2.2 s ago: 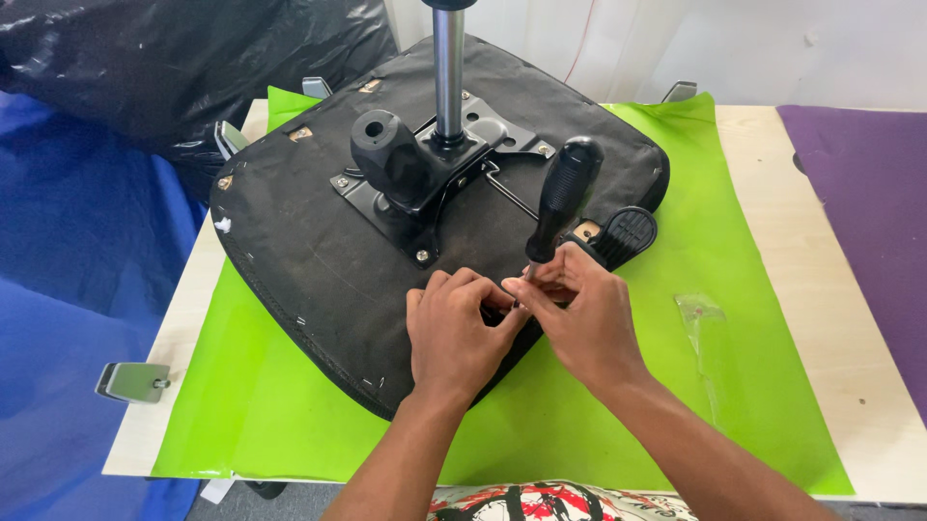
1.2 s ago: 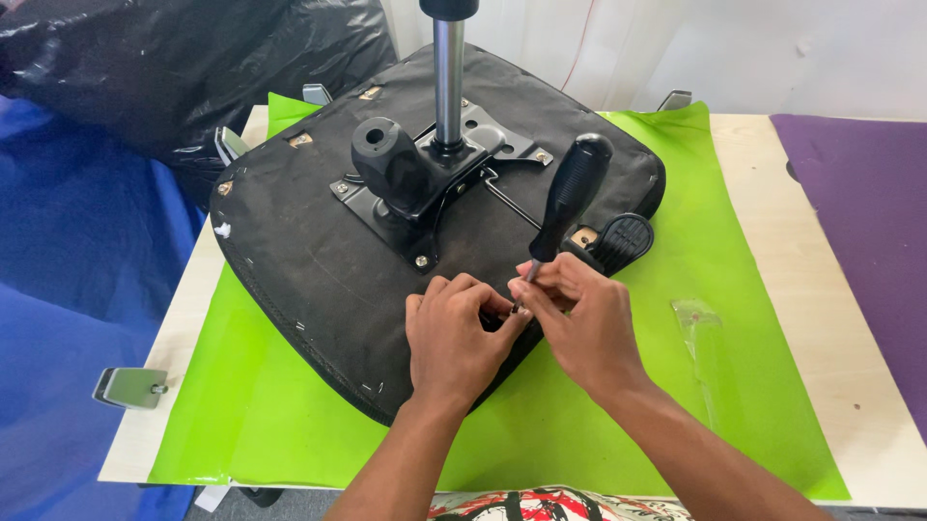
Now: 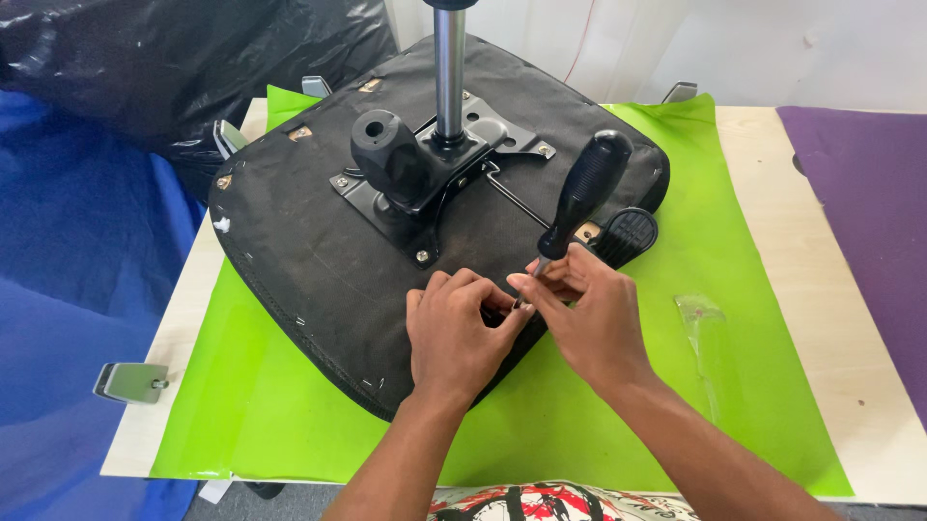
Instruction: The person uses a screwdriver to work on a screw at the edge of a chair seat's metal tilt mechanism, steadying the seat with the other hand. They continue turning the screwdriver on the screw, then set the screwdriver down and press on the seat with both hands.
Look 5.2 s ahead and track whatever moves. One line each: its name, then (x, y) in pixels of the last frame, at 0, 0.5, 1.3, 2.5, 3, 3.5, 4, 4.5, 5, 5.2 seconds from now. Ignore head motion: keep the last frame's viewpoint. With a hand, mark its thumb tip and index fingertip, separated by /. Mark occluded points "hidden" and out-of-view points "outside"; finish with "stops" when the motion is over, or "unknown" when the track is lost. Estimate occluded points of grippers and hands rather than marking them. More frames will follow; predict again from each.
black-handled screwdriver: (578, 203) (579, 211) (586, 199) (587, 212) (579, 216) (576, 209) (583, 211) (590, 204) (595, 216) (598, 222)

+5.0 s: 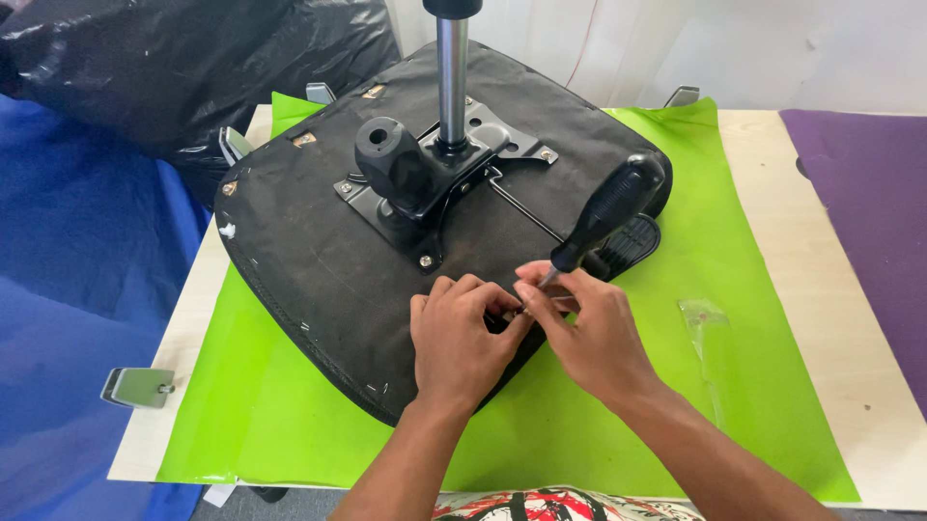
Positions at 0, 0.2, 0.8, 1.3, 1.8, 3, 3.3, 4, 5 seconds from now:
black-handled screwdriver: (598, 220) (601, 226) (580, 206) (589, 216) (599, 210) (579, 202) (581, 195) (575, 206) (586, 201)
right hand: (524, 290)/(525, 275) (529, 288)/(524, 277) (528, 285)/(542, 284) (528, 286)/(542, 283) (533, 281)/(547, 276) (531, 280)/(534, 272) (536, 274)/(531, 261) (530, 278)/(537, 276) (532, 279)/(525, 262)

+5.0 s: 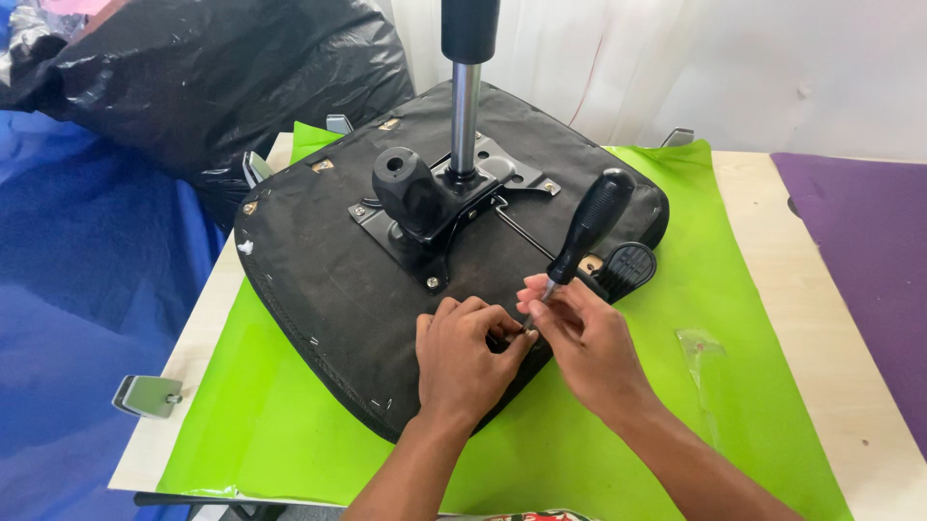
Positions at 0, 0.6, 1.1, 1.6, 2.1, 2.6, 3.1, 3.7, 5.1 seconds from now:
right hand: (533, 305)/(527, 288) (535, 298)/(531, 294) (537, 301)/(533, 296) (534, 307)/(539, 302) stops

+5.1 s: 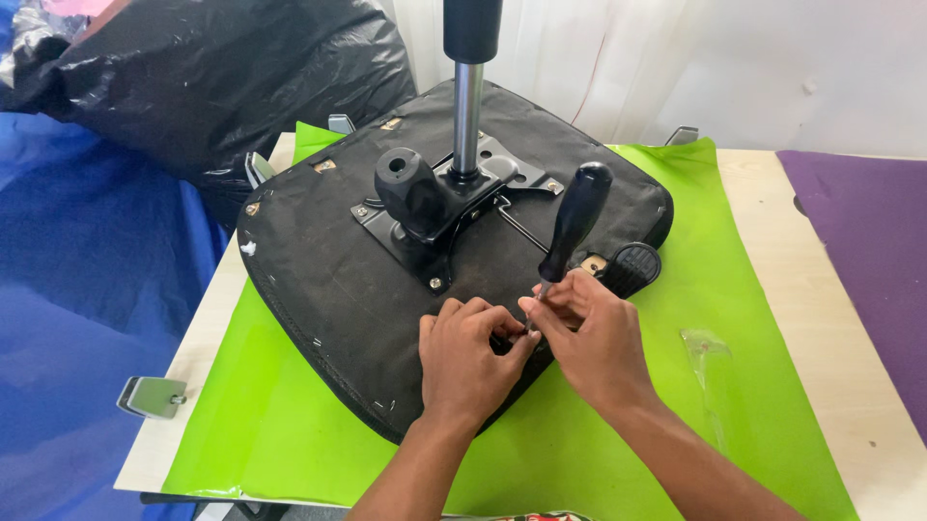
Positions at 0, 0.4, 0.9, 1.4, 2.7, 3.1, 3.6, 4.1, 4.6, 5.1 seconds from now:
black-handled screwdriver: (572, 229) (551, 238) (570, 230) (585, 233) (581, 223) (576, 223) (560, 225) (563, 221) (570, 217) (576, 221)
right hand: (531, 305)/(546, 302) (525, 310)/(541, 301) (528, 305)/(543, 300) (529, 309)/(544, 302) (535, 304)/(544, 292) (537, 299)/(530, 289) (533, 299)/(530, 291) (533, 299)/(530, 289) (538, 299)/(536, 284) (537, 298)/(533, 292)

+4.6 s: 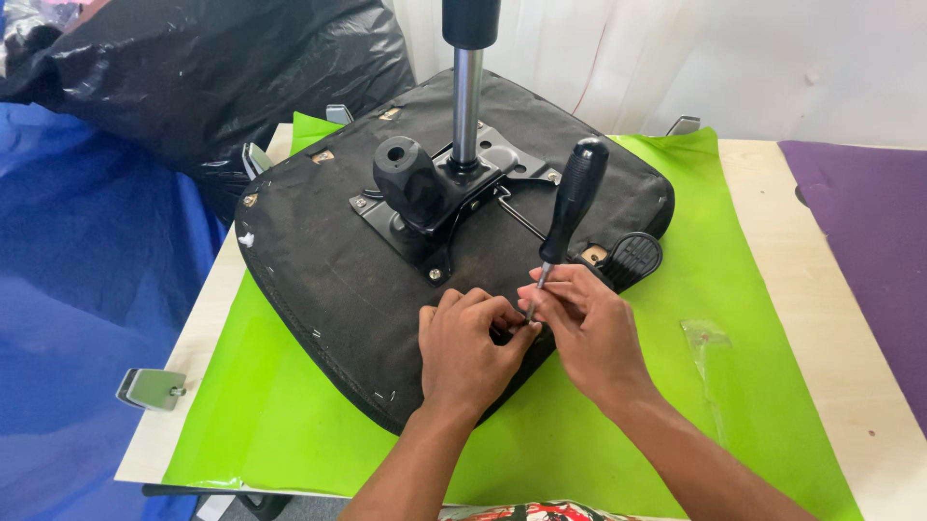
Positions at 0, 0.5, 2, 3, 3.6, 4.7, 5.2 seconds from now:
black-handled screwdriver: (571, 208) (577, 212) (579, 213) (556, 220) (570, 223) (602, 231) (578, 220)
right hand: (538, 291)/(537, 276) (538, 290)/(533, 284) (535, 294)/(532, 280) (526, 296)/(535, 293) (524, 298)/(540, 296) stops

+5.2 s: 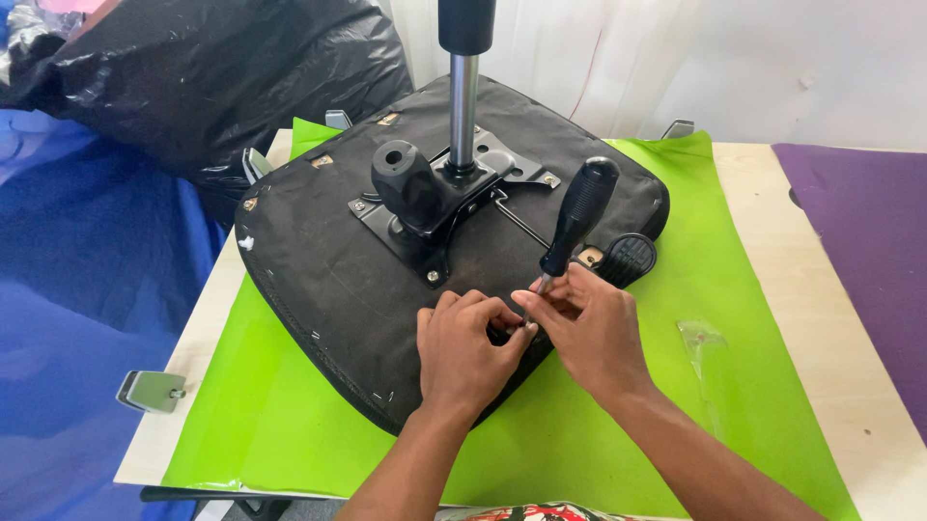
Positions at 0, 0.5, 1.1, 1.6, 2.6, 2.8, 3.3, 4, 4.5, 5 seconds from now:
black-handled screwdriver: (575, 223) (571, 224) (579, 223) (591, 224) (578, 218) (573, 211) (562, 213) (569, 226) (552, 216) (583, 221)
right hand: (524, 299)/(539, 298) (528, 305)/(546, 307) (528, 303)/(528, 281) (531, 301)/(531, 282) (528, 300)/(535, 285) (536, 296)/(531, 269) (530, 300)/(524, 281) (524, 299)/(531, 298) (526, 297)/(528, 288) (531, 297)/(532, 281)

